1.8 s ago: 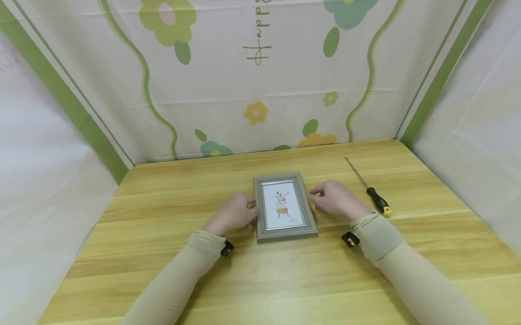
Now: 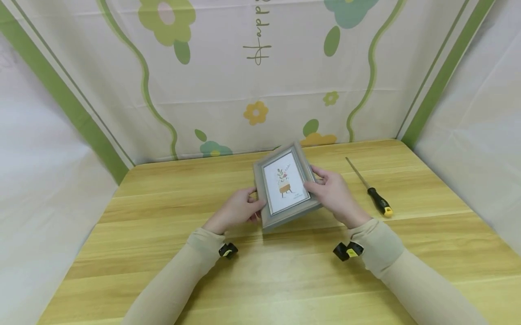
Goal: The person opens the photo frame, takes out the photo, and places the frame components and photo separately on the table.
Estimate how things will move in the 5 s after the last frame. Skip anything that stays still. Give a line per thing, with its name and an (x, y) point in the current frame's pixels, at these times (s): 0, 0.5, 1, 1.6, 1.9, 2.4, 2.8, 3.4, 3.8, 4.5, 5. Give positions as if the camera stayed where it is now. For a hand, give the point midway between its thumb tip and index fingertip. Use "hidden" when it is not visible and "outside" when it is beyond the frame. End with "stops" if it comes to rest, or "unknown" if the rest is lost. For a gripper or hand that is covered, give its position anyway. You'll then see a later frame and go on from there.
gray photo frame with brown backing: (286, 184) (304, 168) (297, 154) (282, 166) (276, 178) (278, 182) (275, 191) (285, 195) (288, 192) (285, 196) (285, 205)
left hand: (265, 199) (259, 187) (263, 180) (265, 175) (274, 185) (272, 187) (262, 181) (262, 182) (261, 180) (258, 184) (263, 199)
right hand: (308, 174) (324, 164) (316, 170) (298, 181) (286, 192) (277, 200) (285, 193) (311, 177) (308, 179) (307, 178) (305, 194)

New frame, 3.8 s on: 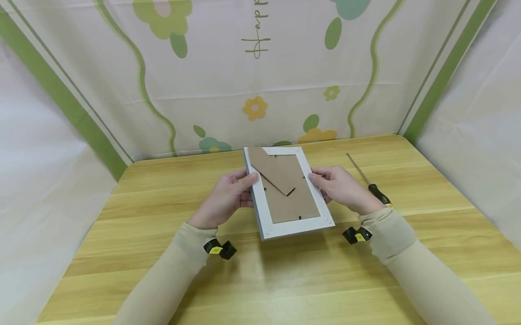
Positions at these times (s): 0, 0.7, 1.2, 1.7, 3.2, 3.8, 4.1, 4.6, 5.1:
gray photo frame with brown backing: (287, 190) (284, 193) (285, 202) (284, 205) (285, 211) stops
left hand: (260, 177) (257, 181) (262, 197) (262, 204) (258, 202) (261, 212) stops
right hand: (308, 176) (307, 175) (305, 191) (302, 196) (303, 208) (301, 202) (315, 189) (365, 164) (372, 184)

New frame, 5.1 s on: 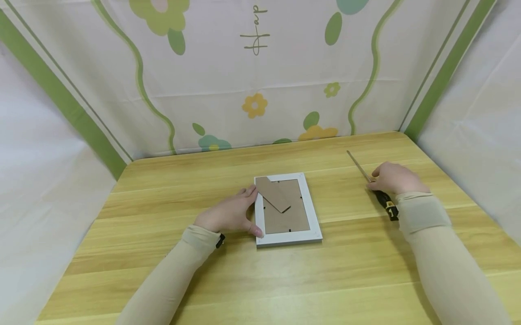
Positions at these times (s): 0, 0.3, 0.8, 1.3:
black and yellow screwdriver: (371, 183) (372, 183) (373, 167) (358, 152)
right hand: (373, 182) (374, 185) (375, 170) (356, 153)

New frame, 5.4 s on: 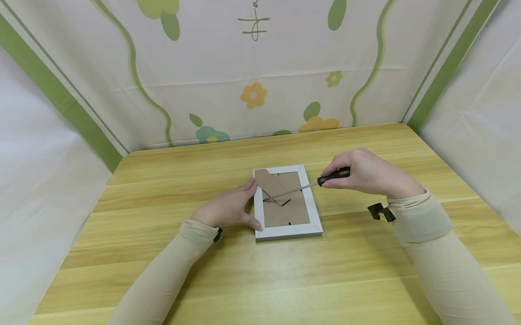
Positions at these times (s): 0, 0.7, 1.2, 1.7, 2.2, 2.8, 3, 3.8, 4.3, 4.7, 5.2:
black and yellow screwdriver: (317, 182) (316, 181) (314, 180) (311, 179) (310, 178) (291, 171) (287, 170) (306, 173) (320, 181) stops
right hand: (326, 185) (323, 182) (321, 178) (319, 175) (315, 174) (293, 165) (286, 165) (310, 164) (328, 180) (328, 182) (325, 183)

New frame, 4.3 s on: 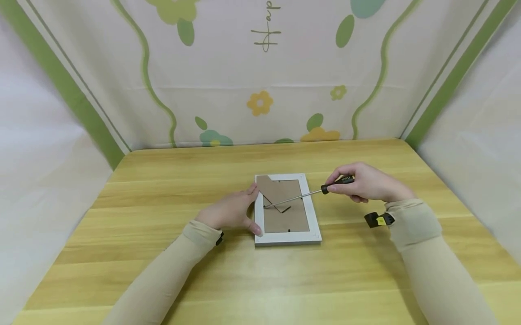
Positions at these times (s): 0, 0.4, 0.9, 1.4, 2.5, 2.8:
black and yellow screwdriver: (322, 190) (322, 190) (320, 191) (312, 182) (278, 171) (272, 170)
right hand: (330, 190) (331, 192) (328, 192) (319, 183) (279, 167) (274, 167)

